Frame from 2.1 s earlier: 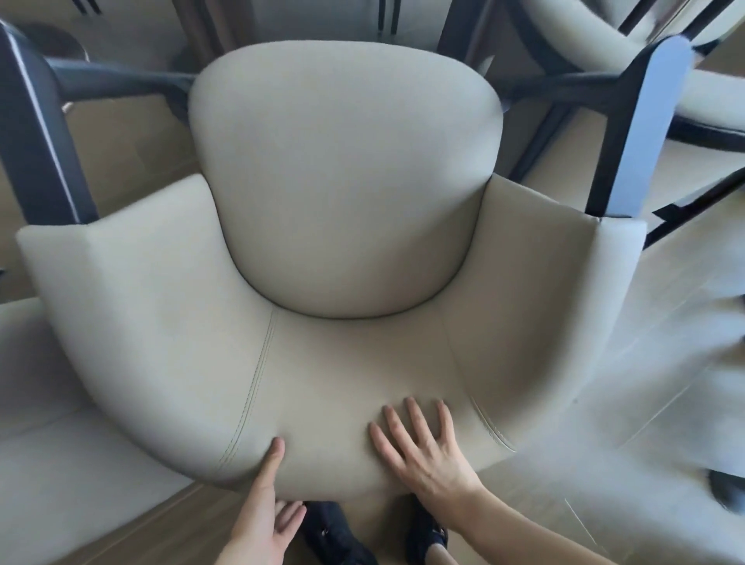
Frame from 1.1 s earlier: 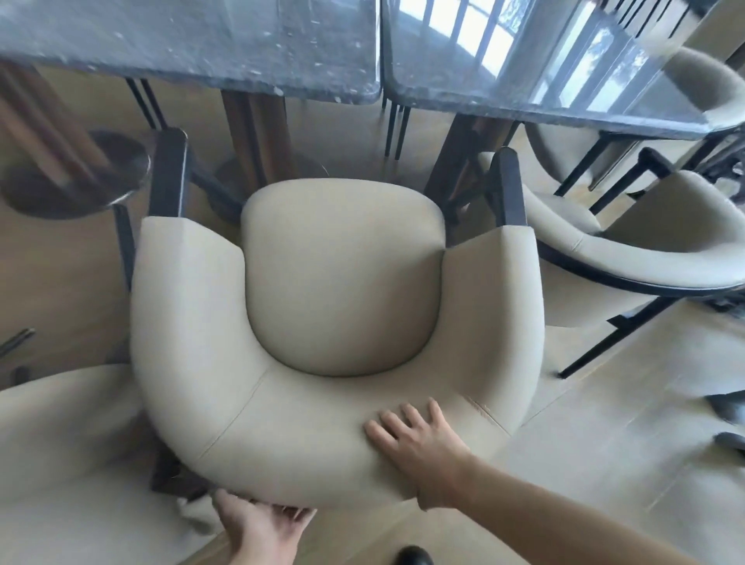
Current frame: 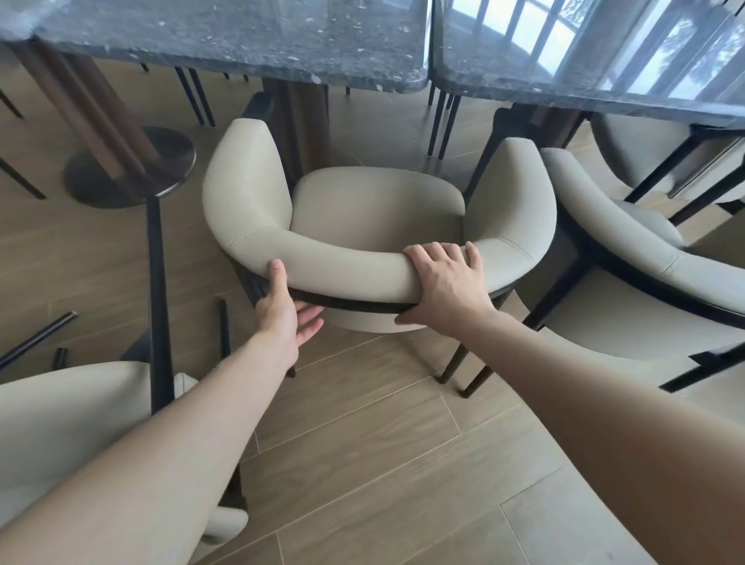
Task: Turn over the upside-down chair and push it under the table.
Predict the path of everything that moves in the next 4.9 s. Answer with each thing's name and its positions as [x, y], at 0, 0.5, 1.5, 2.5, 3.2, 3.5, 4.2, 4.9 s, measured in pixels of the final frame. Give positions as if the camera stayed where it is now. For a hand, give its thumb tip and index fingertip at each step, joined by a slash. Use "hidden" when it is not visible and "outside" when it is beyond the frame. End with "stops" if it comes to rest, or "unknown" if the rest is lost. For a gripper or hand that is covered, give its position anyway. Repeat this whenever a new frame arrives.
beige armchair with black legs: [375, 245] [363, 245] [356, 252] [361, 242] [380, 230] stops
left hand: [274, 256]/[294, 286] [284, 231]/[281, 268] [285, 311]/[302, 257] [277, 287]/[302, 232] [306, 321]/[303, 250] [190, 351]/[145, 255] unknown
right hand: [394, 319]/[406, 254] [396, 291]/[409, 233] [461, 308]/[437, 260] [437, 297]/[424, 242] [382, 314]/[377, 230] [202, 318]/[187, 219] unknown

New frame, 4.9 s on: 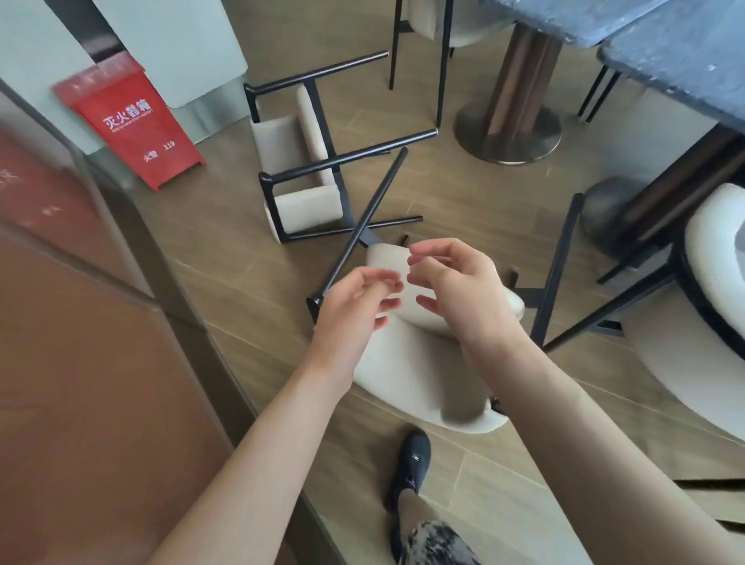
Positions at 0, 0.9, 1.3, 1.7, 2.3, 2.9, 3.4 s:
beige armchair with black legs: [419, 344] [419, 344] [419, 344] [419, 344] [395, 348] [414, 306] [445, 241]
left hand: [386, 283]/[400, 281] [364, 346]/[364, 349] [372, 372]/[372, 377] [377, 378]/[364, 387] [372, 368]/[372, 372] [383, 366]/[385, 383] [395, 283]/[388, 308]
right hand: [422, 266]/[411, 253] [395, 354]/[390, 355] [389, 374]/[382, 381] [402, 392]/[400, 407] [396, 404]/[393, 411] [407, 424]/[410, 394] [473, 365]/[459, 315]

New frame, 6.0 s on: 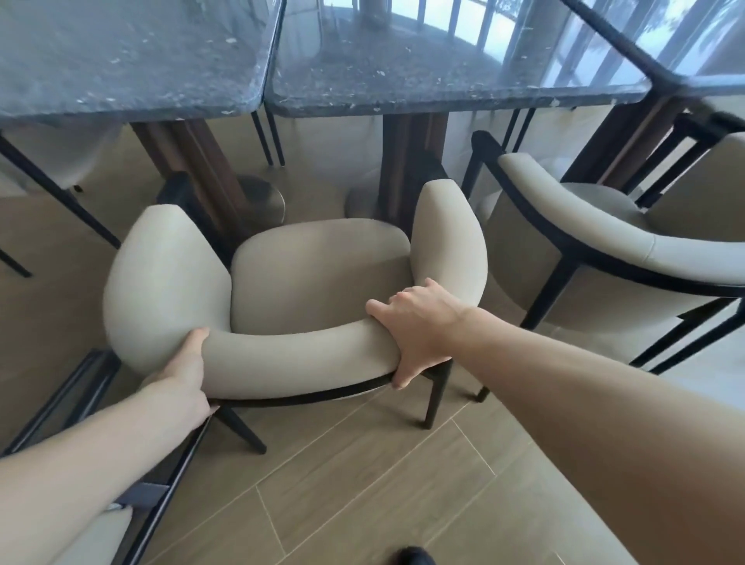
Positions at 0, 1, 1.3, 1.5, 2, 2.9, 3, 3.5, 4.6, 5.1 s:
beige armchair with black legs: [309, 309] [329, 275] [335, 266] [337, 264] [339, 263] [350, 254] stops
left hand: [200, 331]/[194, 350] [233, 256]/[213, 294] [262, 291]/[236, 240] [303, 349]/[308, 266] [308, 326]/[310, 261] [300, 319]/[305, 272] [283, 338]/[281, 283] outside unknown
right hand: [401, 388]/[394, 324] [400, 325]/[387, 269] [386, 326]/[370, 262] [332, 339]/[335, 255] [330, 318]/[352, 266] [340, 307]/[349, 261] [311, 305]/[333, 272] outside unknown

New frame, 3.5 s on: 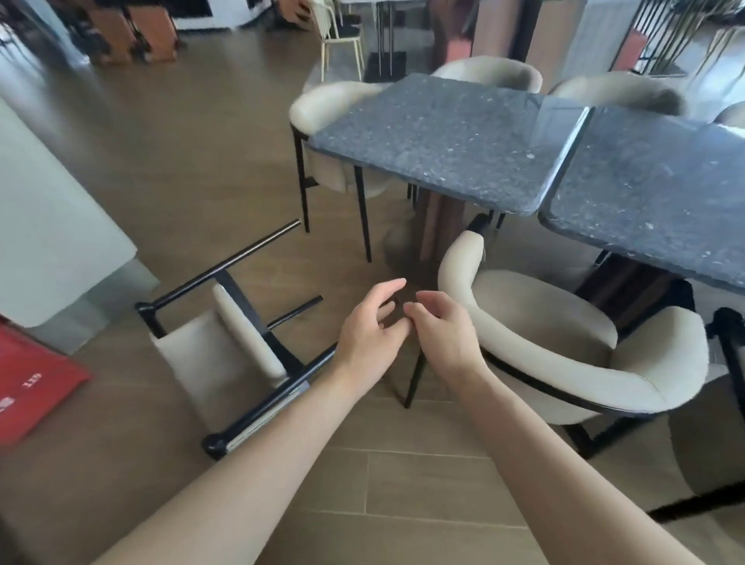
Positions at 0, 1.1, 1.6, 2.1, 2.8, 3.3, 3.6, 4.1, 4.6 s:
left hand: [403, 317]/[410, 279] outside outside [63, 256]/[76, 252] [96, 319]/[105, 322] [146, 378]/[153, 382] [171, 400]/[177, 404] [201, 410]/[198, 417] [204, 397]/[205, 402]
right hand: [409, 303]/[414, 290] [21, 391]/[22, 383] [34, 279]/[20, 279] [95, 275]/[93, 272] [85, 393]/[91, 386] [157, 433]/[156, 430] [186, 429]/[182, 427] [212, 432]/[213, 441] [230, 437]/[237, 452]

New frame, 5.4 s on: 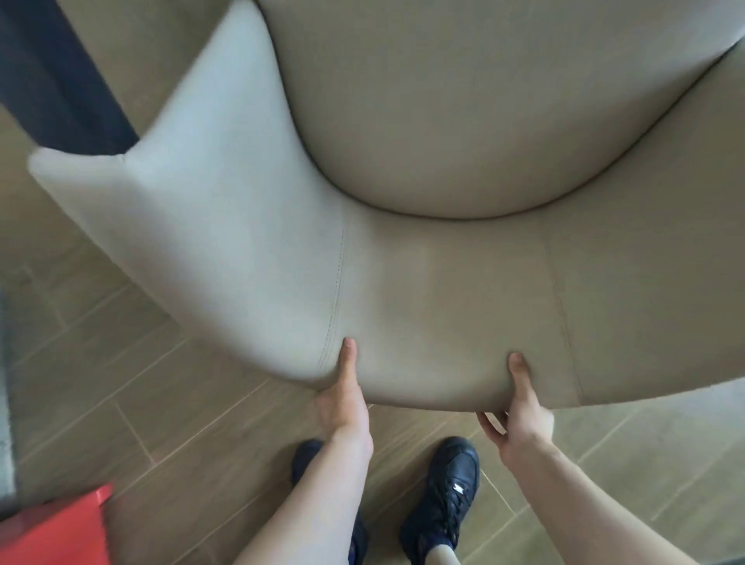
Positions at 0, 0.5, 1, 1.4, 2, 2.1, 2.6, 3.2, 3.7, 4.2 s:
beige armchair with black legs: [436, 215] outside hidden hidden outside outside outside outside outside hidden
left hand: [349, 337]/[350, 365] [239, 289]/[293, 302] [218, 213]/[323, 173] outside outside outside outside outside outside outside
right hand: [513, 353]/[509, 382] [561, 292]/[565, 352] [717, 139]/[682, 250] outside outside outside outside outside outside outside

